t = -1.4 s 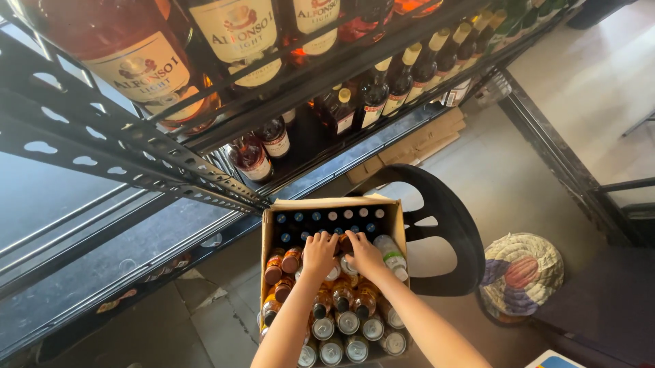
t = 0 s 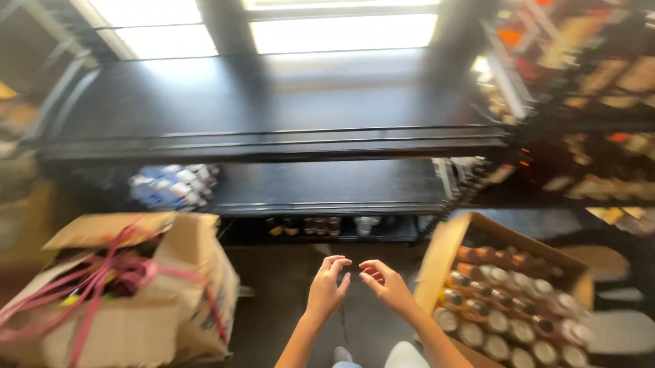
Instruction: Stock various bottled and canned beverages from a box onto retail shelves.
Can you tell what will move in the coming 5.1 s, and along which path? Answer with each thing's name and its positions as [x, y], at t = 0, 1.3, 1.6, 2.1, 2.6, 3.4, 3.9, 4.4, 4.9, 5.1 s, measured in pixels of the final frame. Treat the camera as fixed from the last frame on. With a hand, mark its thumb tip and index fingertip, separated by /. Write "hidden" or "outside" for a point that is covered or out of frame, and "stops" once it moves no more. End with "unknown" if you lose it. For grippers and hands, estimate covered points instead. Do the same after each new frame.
white-capped brown drink bottle: hidden hidden hidden hidden hidden [205, 168] [194, 179] [153, 141] [276, 99] [294, 103]
white-capped brown drink bottle: hidden hidden hidden hidden hidden [196, 182] [203, 166] [217, 134] [306, 98] [317, 105]
left hand: [349, 275]/[349, 262] [139, 218]/[134, 213] [153, 202]/[149, 195] [151, 206]/[147, 197] [154, 208]/[150, 204] [147, 202]/[143, 191] [205, 198]/[194, 170] [178, 157]/[158, 121] [290, 112]/[278, 82] [308, 113]/[296, 87]
right hand: [364, 276]/[362, 266] [184, 210]/[180, 202] [192, 173]/[195, 165] [195, 140]/[196, 136] [188, 135]/[185, 128] [209, 176]/[211, 166] [190, 184]/[197, 173] [237, 108]/[244, 112] [318, 47]/[330, 70] [327, 55]/[337, 76]

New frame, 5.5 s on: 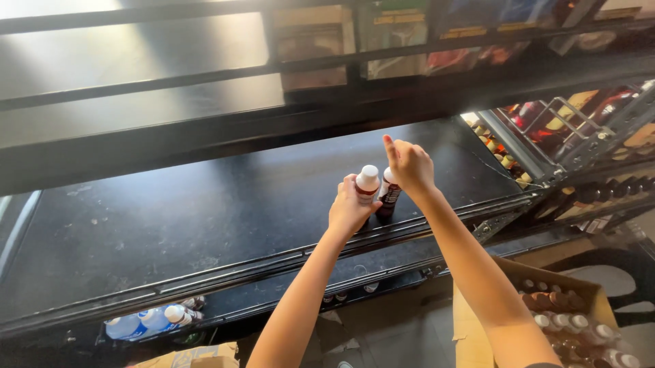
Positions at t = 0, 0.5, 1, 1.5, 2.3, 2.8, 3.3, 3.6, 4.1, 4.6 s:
white-capped brown drink bottle: hidden hidden hidden [192, 279] [241, 299] [291, 318] [381, 257] [369, 226] [356, 217] [355, 212]
white-capped brown drink bottle: [165, 293] [165, 293] [165, 293] [165, 293] [222, 307] [263, 317] [301, 283] [325, 218] [334, 210] [338, 220]
left hand: [379, 202]/[356, 177] [236, 272]/[216, 257] [157, 364]/[138, 356] [139, 350]/[129, 342] [213, 272]/[207, 266] [268, 324]/[260, 302] [320, 289]/[299, 268] [342, 221]/[319, 211] [347, 207]/[329, 190] [261, 257]/[255, 245]
right hand: [386, 140]/[396, 161] [251, 274]/[257, 273] [200, 289]/[184, 279] [201, 275]/[201, 273] [262, 307]/[261, 290] [295, 318]/[292, 302] [395, 273]/[402, 254] [376, 230]/[383, 213] [355, 209]/[360, 185] [283, 261]/[273, 252]

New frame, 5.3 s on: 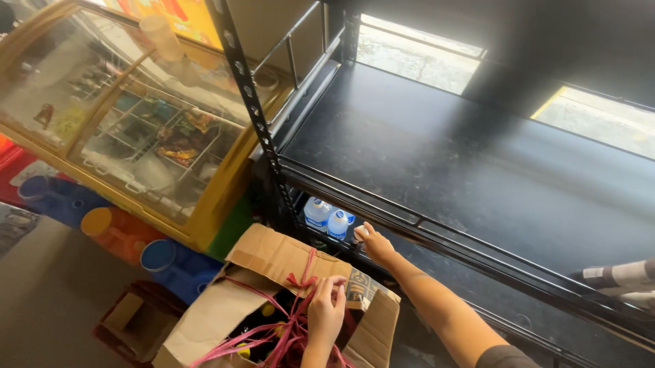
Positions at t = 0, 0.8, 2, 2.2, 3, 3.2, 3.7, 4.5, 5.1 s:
white-capped brown drink bottle: [360, 234] [433, 304] outside outside outside outside outside outside outside
left hand: [343, 287]/[344, 281] [447, 315]/[431, 281] outside outside outside outside outside outside outside
right hand: [365, 247]/[356, 230] [432, 318]/[440, 295] outside outside outside outside outside outside outside

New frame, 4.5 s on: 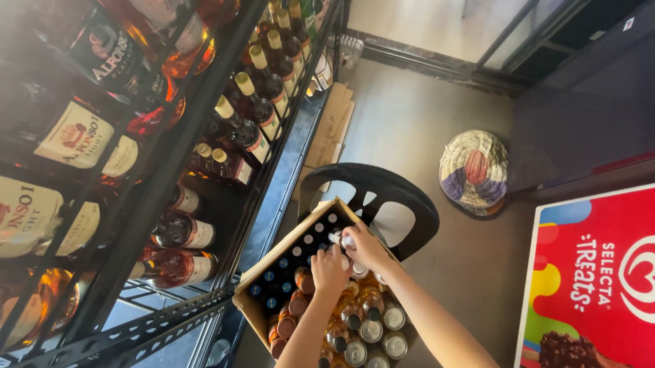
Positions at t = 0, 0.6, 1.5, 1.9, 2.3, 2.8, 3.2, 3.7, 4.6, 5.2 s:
white-capped brown drink bottle: [345, 241] [341, 243] [359, 247] [356, 250] [347, 245] [342, 242] [348, 234] [348, 248] [339, 246] [345, 283]
white-capped brown drink bottle: [336, 258] [357, 255] [359, 261] [348, 262] [344, 266] [339, 269] [333, 273] [339, 268] [323, 262] [315, 345]
left hand: [352, 268]/[338, 251] [351, 264]/[356, 240] [363, 256]/[349, 234] [358, 274]/[344, 250] [357, 277]/[339, 252] [353, 273]/[340, 255] [349, 275]/[337, 257] [347, 273]/[341, 251] [350, 279]/[345, 253] [341, 300]/[326, 275]
right hand: [346, 247]/[346, 235] [378, 262]/[385, 248] [364, 262]/[356, 236] [360, 260]/[356, 247] [352, 256]/[347, 242] [346, 248]/[341, 235] [355, 234]/[351, 222] [356, 257]/[350, 244] [355, 267]/[354, 246] [347, 299]/[346, 286]

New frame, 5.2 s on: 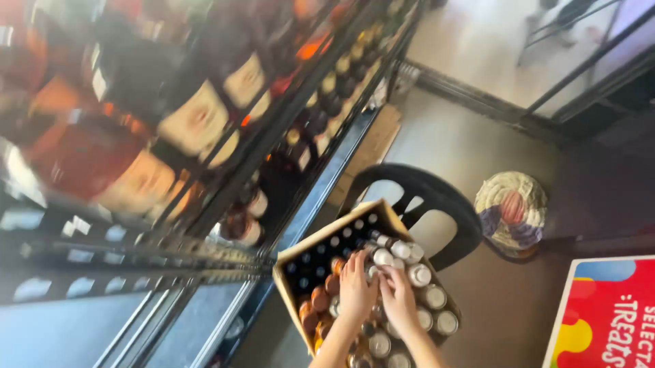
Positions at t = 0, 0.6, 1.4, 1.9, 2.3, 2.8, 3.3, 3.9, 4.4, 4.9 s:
white-capped brown drink bottle: hidden outside outside outside outside outside [413, 268] [383, 248] [385, 242] [378, 252]
white-capped brown drink bottle: hidden outside outside outside outside outside [336, 292] [364, 247] [365, 246] [355, 257]
left hand: [373, 283]/[364, 257] outside/[264, 357] outside outside outside outside [347, 297]/[332, 280] [364, 257]/[368, 243] [370, 263]/[366, 242] [356, 297]/[352, 287]
right hand: [378, 284]/[379, 272] [281, 356]/[275, 348] outside outside outside outside [422, 277]/[431, 264] [383, 257]/[384, 245] [389, 255]/[388, 237] [363, 290]/[359, 284]

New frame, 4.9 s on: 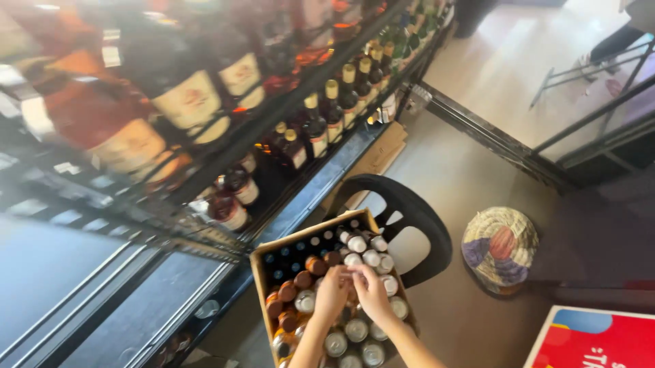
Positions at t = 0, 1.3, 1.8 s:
left hand: [347, 279]/[346, 270] outside outside
right hand: [355, 273]/[353, 267] outside outside

